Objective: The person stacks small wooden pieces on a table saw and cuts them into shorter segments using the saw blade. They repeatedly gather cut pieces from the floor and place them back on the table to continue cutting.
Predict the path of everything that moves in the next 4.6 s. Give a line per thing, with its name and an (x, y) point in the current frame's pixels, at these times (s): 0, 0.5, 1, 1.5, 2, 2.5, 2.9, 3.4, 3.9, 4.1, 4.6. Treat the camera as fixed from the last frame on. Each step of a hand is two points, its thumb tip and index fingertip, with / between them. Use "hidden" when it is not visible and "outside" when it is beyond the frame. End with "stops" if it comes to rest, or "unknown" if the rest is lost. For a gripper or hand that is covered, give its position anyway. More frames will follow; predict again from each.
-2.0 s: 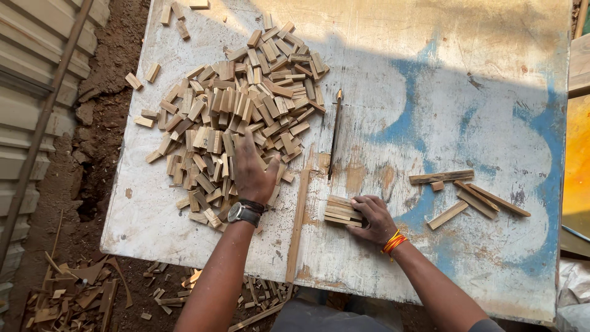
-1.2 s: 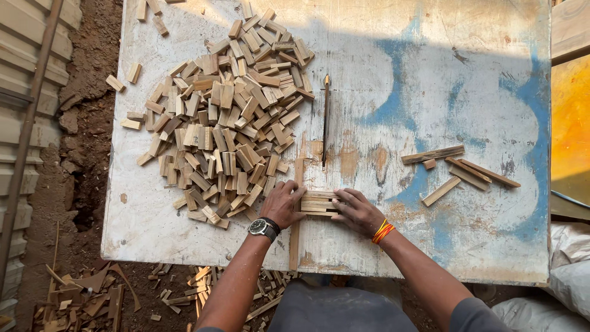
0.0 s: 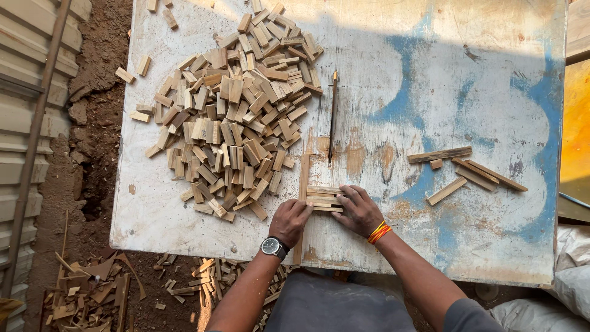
bundle of short wooden slats: (324, 199) (323, 199) (324, 200) (328, 179) (328, 166) (327, 155) (328, 148) (334, 193) (316, 214) (318, 213) (338, 216)
left hand: (302, 215)/(310, 204) (310, 211)/(315, 181) (309, 213)/(312, 183) (311, 193)/(313, 163) (313, 180)/(314, 150) (313, 170)/(316, 141) (313, 163)/(315, 135) (263, 131)/(222, 118) (316, 227)/(311, 200) (317, 228)/(313, 200) (328, 243)/(327, 215)
right hand: (334, 215)/(339, 195) (334, 214)/(331, 193) (338, 216)/(341, 190) (344, 194)/(345, 169) (345, 181)/(345, 157) (345, 171)/(345, 149) (345, 164)/(346, 145) (339, 205)/(340, 189) (325, 217)/(319, 209) (326, 218)/(322, 208) (347, 226)/(341, 215)

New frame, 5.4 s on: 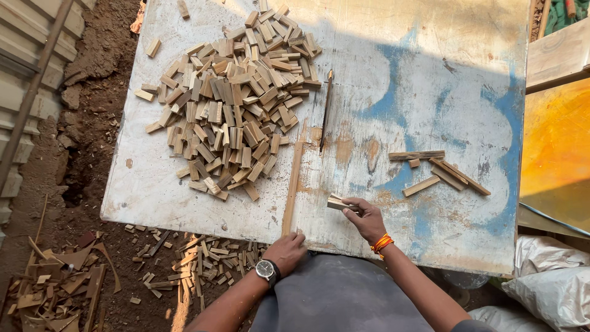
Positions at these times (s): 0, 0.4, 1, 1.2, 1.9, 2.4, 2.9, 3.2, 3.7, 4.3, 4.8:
bundle of short wooden slats: (339, 203) (306, 194) (306, 200) (306, 200) (315, 159) hidden hidden hidden hidden hidden hidden
bundle of long wooden strips: (452, 175) (452, 175) (452, 175) (452, 175) (452, 175) (444, 175) (463, 198) (429, 198) (429, 193) (422, 210) (400, 212)
single pale wooden strip: (421, 185) (421, 185) (421, 185) (421, 185) (421, 185) (421, 185) (421, 185) (421, 185) (396, 207) (400, 229) (404, 249)
left hand: (301, 252)/(302, 250) (295, 212)/(293, 192) (300, 210)/(298, 203) (298, 209)/(299, 200) (306, 164)/(307, 163) (276, 263)/(271, 253) (412, 154)/(414, 141) (410, 167)/(408, 156) (385, 218)/(379, 205) (429, 229)/(431, 208) (406, 224)/(397, 200)
right hand: (344, 210)/(342, 199) (314, 204)/(311, 184) (310, 210)/(310, 192) (308, 207)/(309, 187) (368, 234)/(376, 214) (436, 190)/(447, 160) (453, 201)/(455, 189) (448, 201)/(449, 189) (419, 201)/(439, 181) (430, 220)/(423, 201) (411, 227)/(400, 203)

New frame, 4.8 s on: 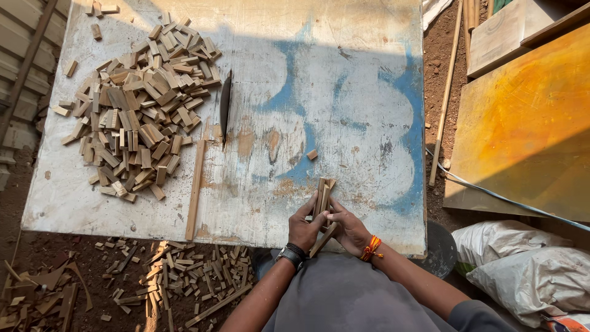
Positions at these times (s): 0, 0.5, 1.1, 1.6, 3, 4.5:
bundle of long wooden strips: (323, 203) (328, 208) (315, 201) (304, 193) (292, 194) (274, 207)
single pale wooden strip: (324, 239) (323, 218) (323, 190) stops
left hand: (325, 214)/(316, 191) (324, 236)/(322, 206) (310, 213)/(306, 190) (310, 209)/(290, 179) (292, 208)/(285, 197) (257, 209)/(254, 185)
right hand: (329, 216)/(325, 194) (337, 214)/(329, 185) (328, 255)/(325, 262) (317, 223)/(328, 197) (297, 202)/(301, 177) (286, 219)/(284, 200)

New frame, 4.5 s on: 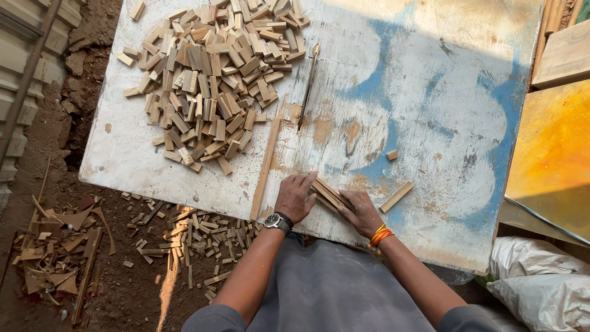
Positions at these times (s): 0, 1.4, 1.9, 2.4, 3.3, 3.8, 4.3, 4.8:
bundle of long wooden strips: (330, 196) (289, 178) (306, 180) (303, 179) (306, 150) (310, 135) (311, 122) (292, 171)
left hand: (314, 196)/(315, 171) (276, 194)/(272, 165) (282, 187)/(287, 167) (282, 185)/(287, 168) (286, 155)/(290, 140) (289, 138)/(293, 125) (291, 121)/(294, 108) (282, 183)/(287, 159)
right hand: (340, 210)/(341, 191) (308, 191)/(297, 169) (322, 195)/(329, 181) (312, 197)/(326, 174) (317, 160)/(325, 140) (321, 145)/(326, 126) (322, 132)/(327, 113) (296, 181)/(300, 164)

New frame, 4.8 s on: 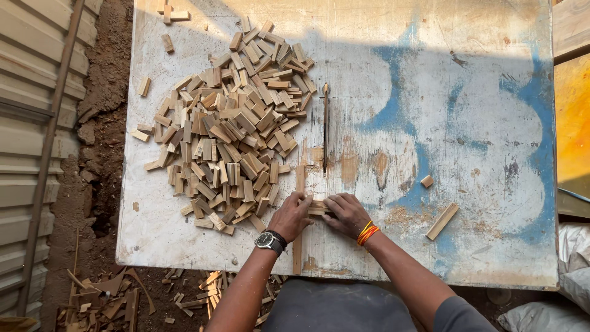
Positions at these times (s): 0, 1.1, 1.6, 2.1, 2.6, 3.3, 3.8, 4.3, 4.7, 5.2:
bundle of long wooden strips: (318, 207) (325, 170) (323, 163) (301, 185) (266, 243) (238, 140) hidden hidden hidden hidden
single pale wooden strip: (442, 221) (442, 221) (442, 221) (442, 221) (442, 221) (442, 221) (442, 221) (442, 221) (435, 212) (405, 169)
left hand: (310, 222)/(310, 196) (304, 173)/(309, 161) (303, 169)/(307, 157) (302, 196)/(292, 177) (265, 259)/(252, 239) (215, 261)/(201, 261) (218, 263)/(202, 255) (227, 258)/(226, 259) (276, 288)/(256, 286) outside
right hand: (324, 217)/(325, 199) (339, 177)/(337, 159) (337, 169)/(336, 155) (336, 235)/(333, 223) (284, 247)/(276, 219) (251, 164)/(257, 144) (379, 238)/(375, 228) (410, 248)/(414, 233) (426, 195)/(455, 173) (395, 165)/(395, 144)

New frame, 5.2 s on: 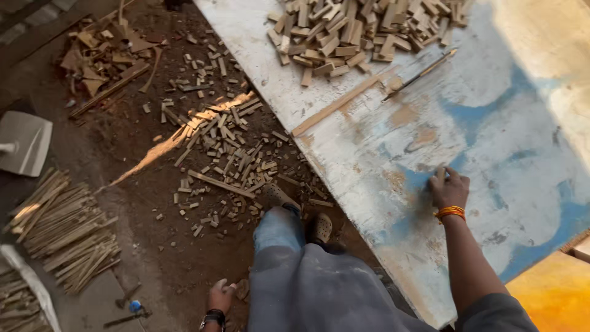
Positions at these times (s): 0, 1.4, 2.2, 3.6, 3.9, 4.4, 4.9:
grey weathered wooden strip: hidden (194, 89) (194, 89) (194, 89) (194, 89) (197, 90) (163, 107)
narrow light wooden offcut: hidden hidden hidden (195, 138) (173, 120) (187, 97) (168, 113)
handful of tan wooden offcuts: hidden hidden hidden (214, 130) (221, 128) (221, 136) (236, 119)
left hand: (240, 271)/(227, 264) (155, 307)/(147, 302) (136, 227)/(132, 221) (197, 144)/(191, 141) (175, 126)/(161, 120) (199, 91)/(202, 84) (175, 117)/(164, 108)
right hand: (430, 173)/(446, 162) (370, 205)/(399, 198) (264, 191)/(274, 177) (212, 129)/(218, 125) (209, 136)/(221, 127) (211, 141)/(222, 134) (232, 121)/(239, 115)

